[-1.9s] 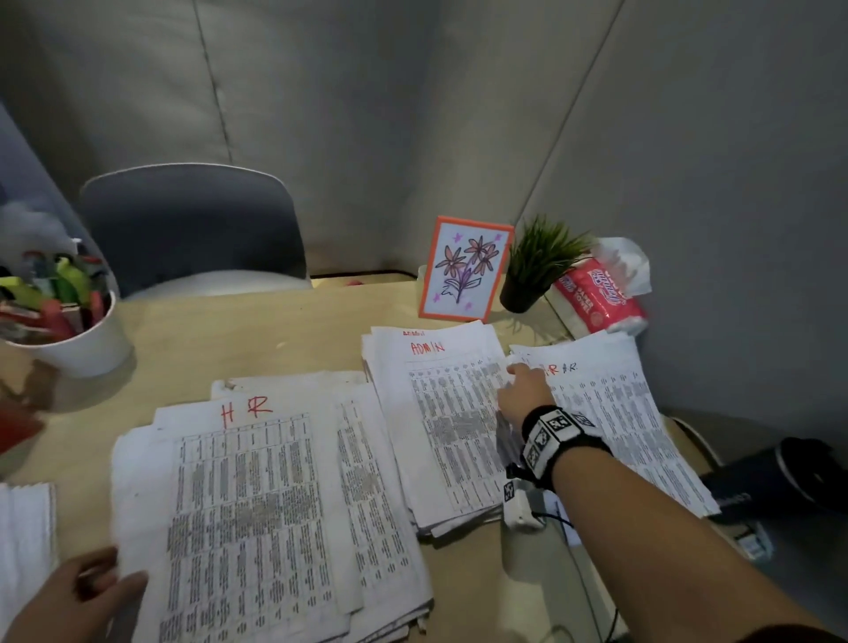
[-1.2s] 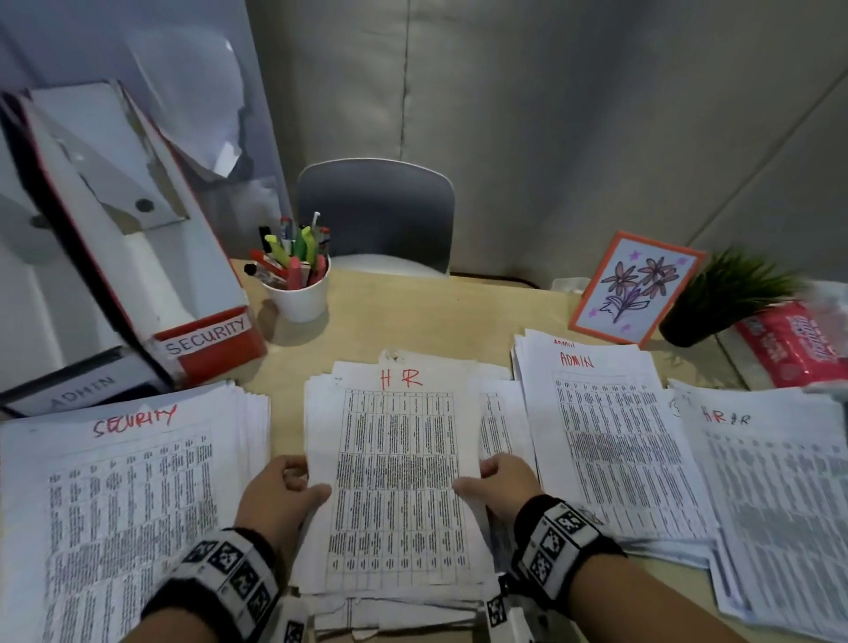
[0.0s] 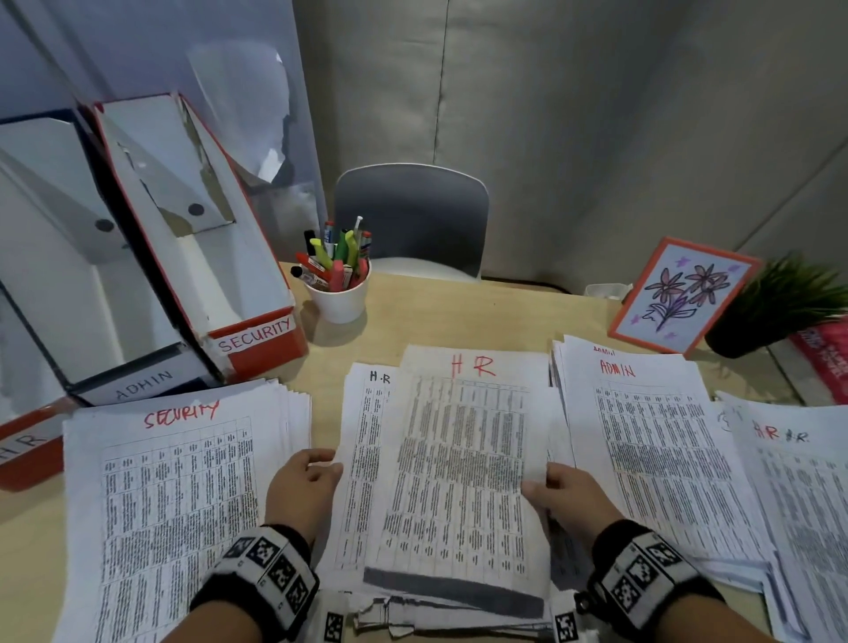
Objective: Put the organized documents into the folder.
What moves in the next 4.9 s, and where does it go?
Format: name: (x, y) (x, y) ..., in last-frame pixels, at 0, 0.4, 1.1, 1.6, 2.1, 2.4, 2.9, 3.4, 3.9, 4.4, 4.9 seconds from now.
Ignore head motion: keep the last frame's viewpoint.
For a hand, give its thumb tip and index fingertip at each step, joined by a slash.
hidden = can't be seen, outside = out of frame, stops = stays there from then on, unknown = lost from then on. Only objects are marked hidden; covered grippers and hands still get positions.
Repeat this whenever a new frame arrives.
sheets marked HR in red: (464, 471) (425, 479) (450, 533) (487, 571) (457, 539) (427, 510) (437, 515) (426, 514) (422, 499) (438, 414) (441, 411)
left hand: (336, 464)/(334, 455) (365, 462)/(362, 478) (339, 511)/(366, 506) (360, 486)/(336, 471) (329, 487)/(341, 462) (356, 446)/(361, 460) (367, 506)/(371, 503) (362, 522)/(369, 510) (376, 473)/(382, 452) (388, 420)/(407, 382) (383, 424)/(375, 376)
right hand: (525, 487)/(522, 492) (487, 491)/(502, 499) (503, 494)/(492, 488) (525, 519)/(513, 506) (513, 493)/(508, 486) (491, 493)/(509, 497) (494, 487)/(489, 478) (489, 511)/(487, 508) (492, 493)/(496, 481) (495, 425)/(493, 404) (524, 422)/(523, 384)

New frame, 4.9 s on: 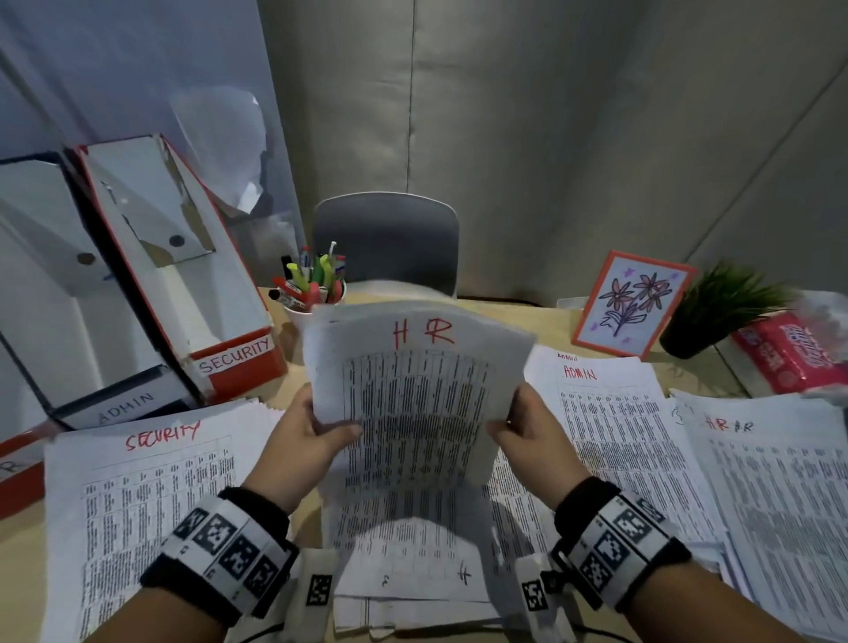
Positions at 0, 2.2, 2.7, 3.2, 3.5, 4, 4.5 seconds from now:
sheets marked HR in red: (413, 418) hidden (794, 506) stops
sheet marked HR in black: (411, 530) (411, 530) (435, 488) (415, 489) (409, 494) (518, 435) (554, 439)

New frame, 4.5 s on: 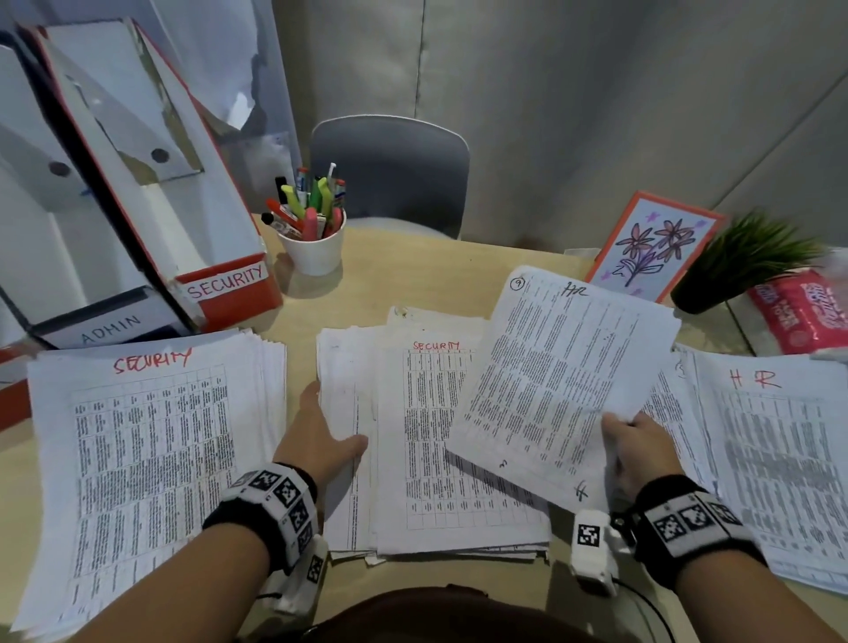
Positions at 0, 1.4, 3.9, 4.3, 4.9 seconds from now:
sheet marked HR in black: (556, 384) (403, 456) hidden (782, 460) (782, 460)
sheets marked SECURITY: (437, 444) (400, 348) hidden hidden (417, 473)
left hand: (369, 434)/(318, 380) (338, 455)/(348, 435) unknown
right hand: (602, 416)/(599, 423) (478, 442)/(467, 429) unknown

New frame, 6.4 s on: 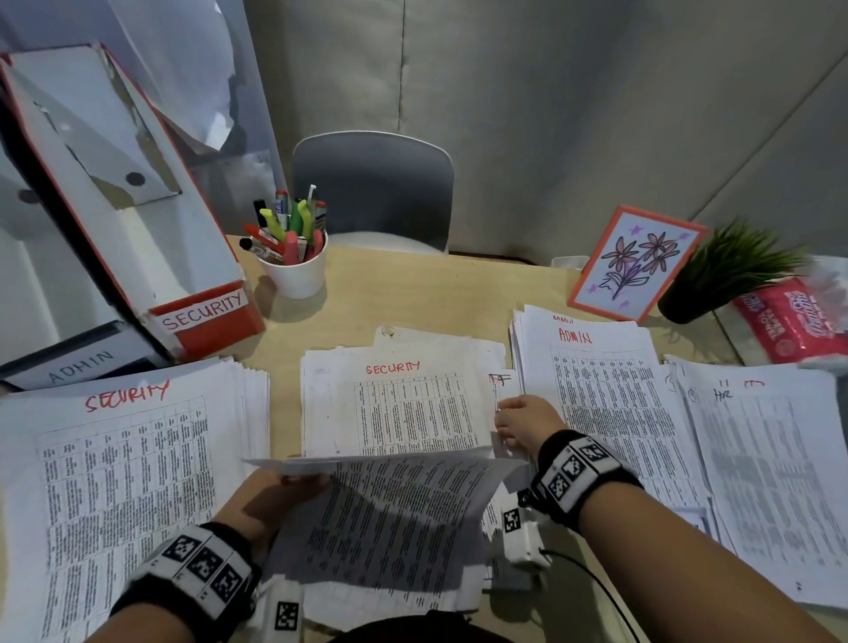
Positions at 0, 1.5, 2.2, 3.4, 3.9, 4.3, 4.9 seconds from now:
sheets marked SECURITY: (391, 524) (387, 507) (381, 531) (396, 408) (431, 368) (433, 356) (237, 460)
left hand: (336, 478)/(333, 481) (339, 489)/(349, 473) (327, 493)/(330, 488) (356, 401)/(330, 368) (386, 387)/(375, 336) (372, 374)/(367, 365) (123, 486)/(141, 488)
right hand: (498, 424)/(496, 414) (476, 467)/(472, 479) (491, 447)/(487, 447) (468, 405)/(458, 396) (498, 392)/(484, 365) (490, 392)/(484, 364) (330, 451)/(331, 453)

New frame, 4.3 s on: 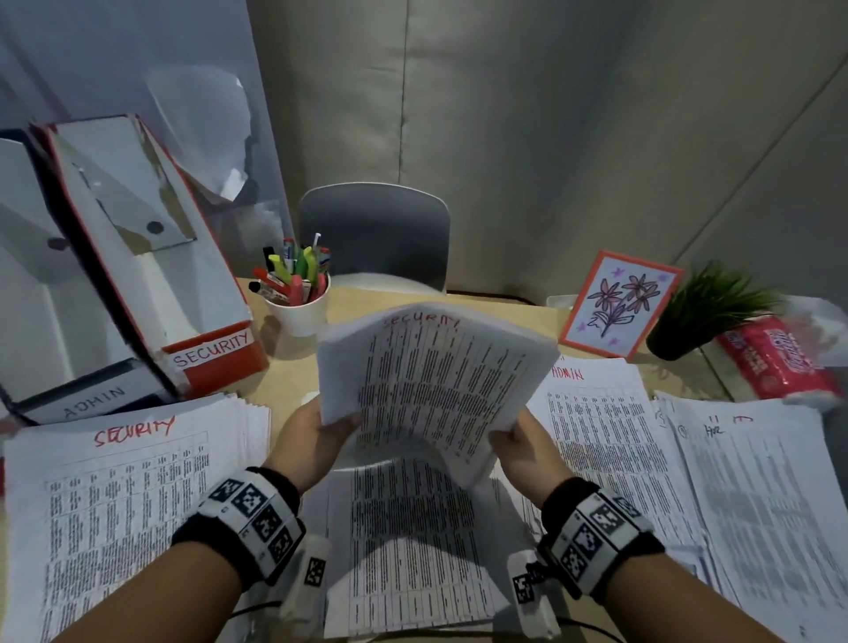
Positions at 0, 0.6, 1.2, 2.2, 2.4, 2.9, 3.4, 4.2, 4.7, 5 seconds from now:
sheets marked SECURITY: (427, 391) (237, 494) (150, 536) (129, 536) stops
sheets marked SECURITY: (392, 457) (392, 457) (392, 457) (406, 504) (459, 464) (466, 466) (388, 505) (398, 515) (375, 485) (244, 505)
left hand: (368, 409)/(364, 400) (126, 519)/(143, 521) (52, 557)/outside (339, 495)/(306, 464) (327, 480)/(306, 467) (310, 456)/(300, 470) (343, 500)/(346, 491) (352, 472)/(339, 476) (304, 464)/(309, 470) (133, 508)/(145, 501)
right hand: (481, 426)/(475, 399) (327, 485)/(327, 487) (294, 469)/(290, 455) (470, 487)/(495, 493) (526, 463)/(521, 476) (538, 479)/(528, 481) (461, 501)/(462, 486) (464, 482)/(461, 479) (449, 451)/(462, 485) (455, 448)/(462, 457)

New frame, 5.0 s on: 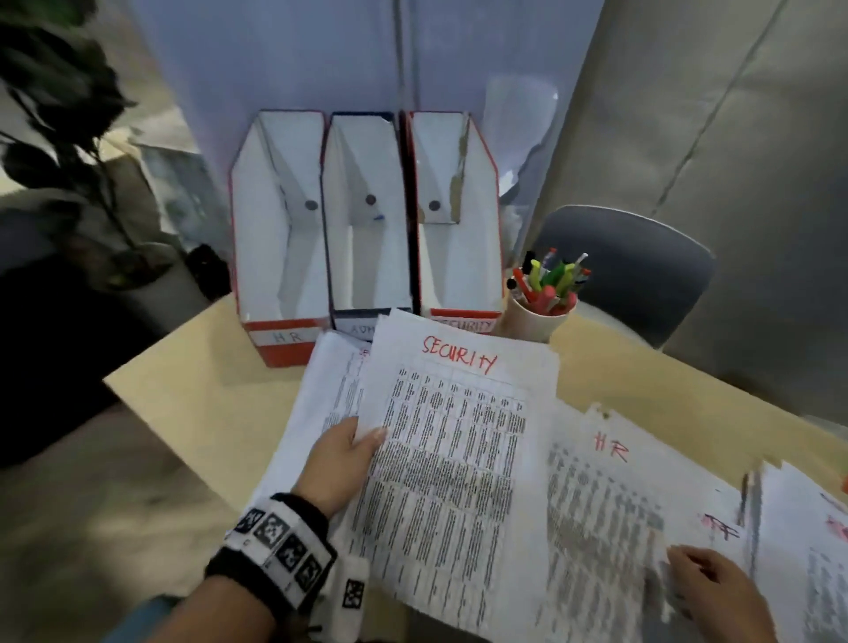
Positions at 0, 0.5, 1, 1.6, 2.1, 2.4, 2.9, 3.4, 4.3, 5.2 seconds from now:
sheets marked SECURITY: (448, 471) (366, 462) (360, 443) stops
sheets marked HR in red: (599, 530) (599, 530) (599, 530) (584, 534) (691, 559) (685, 556) (573, 528) (576, 559) (589, 542) (614, 611)
sheet marked H.R. in blue: hidden hidden hidden hidden hidden hidden hidden hidden (514, 424) (557, 480)
left hand: (381, 427)/(386, 425) (308, 431)/(303, 438) (447, 445)/(445, 426) (515, 494)/(499, 469) (484, 473)/(477, 438) (481, 469)/(476, 445) (509, 470)/(480, 489) (478, 500)/(504, 509) (513, 493)/(505, 482) (503, 465)/(502, 475)
right hand: (658, 538)/(662, 553) (657, 555)/(681, 564) (657, 566)/(673, 590) (638, 561)/(674, 582) (782, 641)/outside (756, 636)/(746, 637) (640, 594)/(627, 580) (642, 578)/(653, 556) (665, 573)/(668, 563) (692, 609)/(693, 597)

